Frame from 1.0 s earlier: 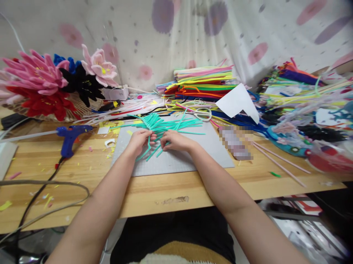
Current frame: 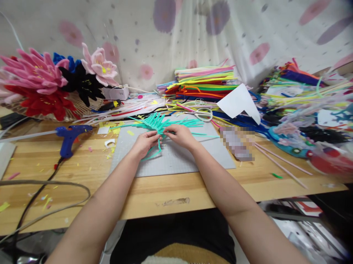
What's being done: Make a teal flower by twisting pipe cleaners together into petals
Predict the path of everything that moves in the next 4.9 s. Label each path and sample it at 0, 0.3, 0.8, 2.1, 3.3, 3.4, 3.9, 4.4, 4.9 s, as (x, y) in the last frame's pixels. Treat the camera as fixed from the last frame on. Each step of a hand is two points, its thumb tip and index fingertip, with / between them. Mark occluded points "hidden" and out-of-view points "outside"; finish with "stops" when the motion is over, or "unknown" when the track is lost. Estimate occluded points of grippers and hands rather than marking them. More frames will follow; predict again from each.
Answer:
left hand: (161, 136)/(159, 132) (162, 137)/(159, 135) (160, 137)/(160, 135) (159, 133)/(160, 135) (159, 137)/(162, 137) (160, 137)/(162, 136) (161, 137)/(162, 138) (159, 138)/(160, 140) (161, 134)/(162, 137)

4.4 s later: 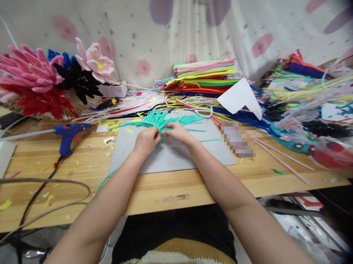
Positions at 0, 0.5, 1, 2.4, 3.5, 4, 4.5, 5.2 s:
teal pipe cleaner flower with long stem: (156, 122) (156, 122) (156, 122) (151, 124) (138, 124) (137, 123) (138, 124) (134, 122)
teal pipe cleaner piece: (197, 141) (197, 141) (197, 141) (197, 141) (197, 141) (193, 138) (196, 143) (185, 140)
left hand: (158, 135)/(159, 137) (160, 131)/(161, 134) (158, 134)/(158, 136) (163, 134)/(161, 136) (157, 129)/(154, 129) (154, 129)/(150, 130) (157, 130)/(153, 132) (151, 126)/(148, 128)
right hand: (162, 132)/(163, 135) (162, 131)/(162, 133) (162, 132)/(163, 134) (164, 133)/(165, 133) (165, 129)/(165, 131) (168, 128)/(166, 129) (169, 128)/(168, 129) (173, 131)/(169, 130)

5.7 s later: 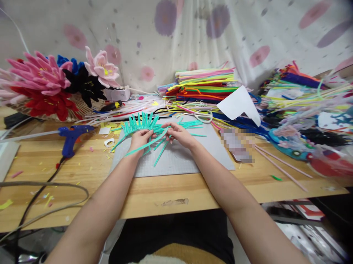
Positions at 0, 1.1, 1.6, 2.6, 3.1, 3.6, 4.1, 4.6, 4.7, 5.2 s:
teal pipe cleaner flower with long stem: (142, 126) (144, 127) (146, 126) (144, 126) (143, 125) (157, 125) (156, 125) (154, 125) (155, 125) (157, 122)
teal pipe cleaner piece: (148, 144) (132, 136) (135, 135) (134, 135) (134, 135) (143, 124) (145, 121) (141, 121) (142, 123) (145, 117)
left hand: (156, 130)/(153, 132) (158, 135)/(153, 133) (159, 133)/(155, 131) (157, 134)/(153, 134) (155, 134)/(152, 132) (162, 138)/(154, 128) (160, 138)/(152, 124) (158, 135)/(149, 125) (158, 134)/(148, 126) (159, 131)/(146, 128)
right hand: (165, 130)/(161, 128) (166, 132)/(169, 133) (167, 131)/(170, 132) (167, 134)/(165, 134) (167, 136)/(167, 136) (162, 130)/(165, 129) (159, 138)/(164, 132) (157, 136)/(160, 134) (157, 136)/(159, 135) (158, 132)/(161, 131)

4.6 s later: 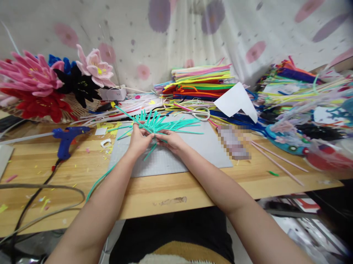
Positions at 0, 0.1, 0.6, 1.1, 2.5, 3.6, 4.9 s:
teal pipe cleaner flower with long stem: (151, 124) (152, 125) (153, 121) (157, 118) (145, 120) (155, 125) (159, 125)
left hand: (154, 134)/(146, 124) (154, 134)/(145, 126) (155, 131)/(143, 128) (155, 129)/(156, 127) (149, 128)/(148, 128) (158, 133)/(157, 136) (162, 136)/(160, 133)
right hand: (154, 135)/(157, 134) (153, 135)/(156, 134) (155, 131)/(158, 131) (157, 128)/(160, 129) (162, 128)/(164, 120) (157, 135)/(162, 125) (163, 133)/(165, 129)

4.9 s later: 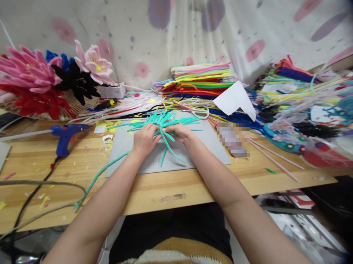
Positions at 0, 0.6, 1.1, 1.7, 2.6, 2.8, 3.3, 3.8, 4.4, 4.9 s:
teal pipe cleaner flower with long stem: (159, 122) (158, 122) (152, 119) (157, 117) (139, 122) (137, 124) (141, 125) stops
left hand: (161, 134)/(160, 130) (158, 129)/(157, 133) (156, 126)/(155, 132) (160, 128)/(157, 126) (149, 122)/(146, 125) (149, 125)/(145, 125) (153, 126)/(149, 128) (151, 127)/(149, 128) (153, 130)/(150, 131) (153, 132)/(150, 132)
right hand: (163, 131)/(165, 127) (161, 131)/(165, 123) (159, 131)/(165, 120) (160, 126)/(166, 116) (160, 128)/(161, 130) (161, 131)/(162, 131) (165, 125)/(166, 127) (163, 125)/(166, 126) (164, 132)/(163, 129) (165, 132)/(164, 133)

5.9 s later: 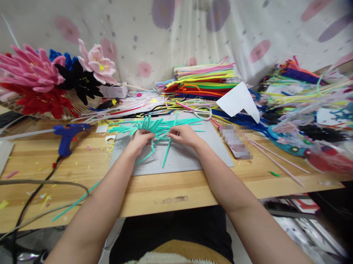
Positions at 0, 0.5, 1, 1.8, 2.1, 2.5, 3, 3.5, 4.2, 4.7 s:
teal pipe cleaner flower with long stem: (145, 128) (154, 127) (161, 124) (164, 127) (164, 127) (165, 126) (164, 127) (163, 129) (162, 126) (157, 126)
left hand: (157, 134)/(153, 134) (163, 143)/(160, 144) (160, 130)/(158, 130) (163, 135)/(161, 133) (161, 133)/(160, 133) (162, 134)/(159, 132) (161, 134)/(157, 135) (158, 132)/(153, 129) (161, 131)/(149, 130) (155, 126)/(143, 127)
right hand: (168, 134)/(170, 137) (157, 136)/(159, 129) (165, 132)/(165, 127) (159, 140)/(163, 135) (160, 140)/(162, 134) (161, 138)/(164, 133) (160, 139)/(161, 133) (161, 145)/(160, 135) (158, 138)/(161, 130) (159, 141)/(162, 131)

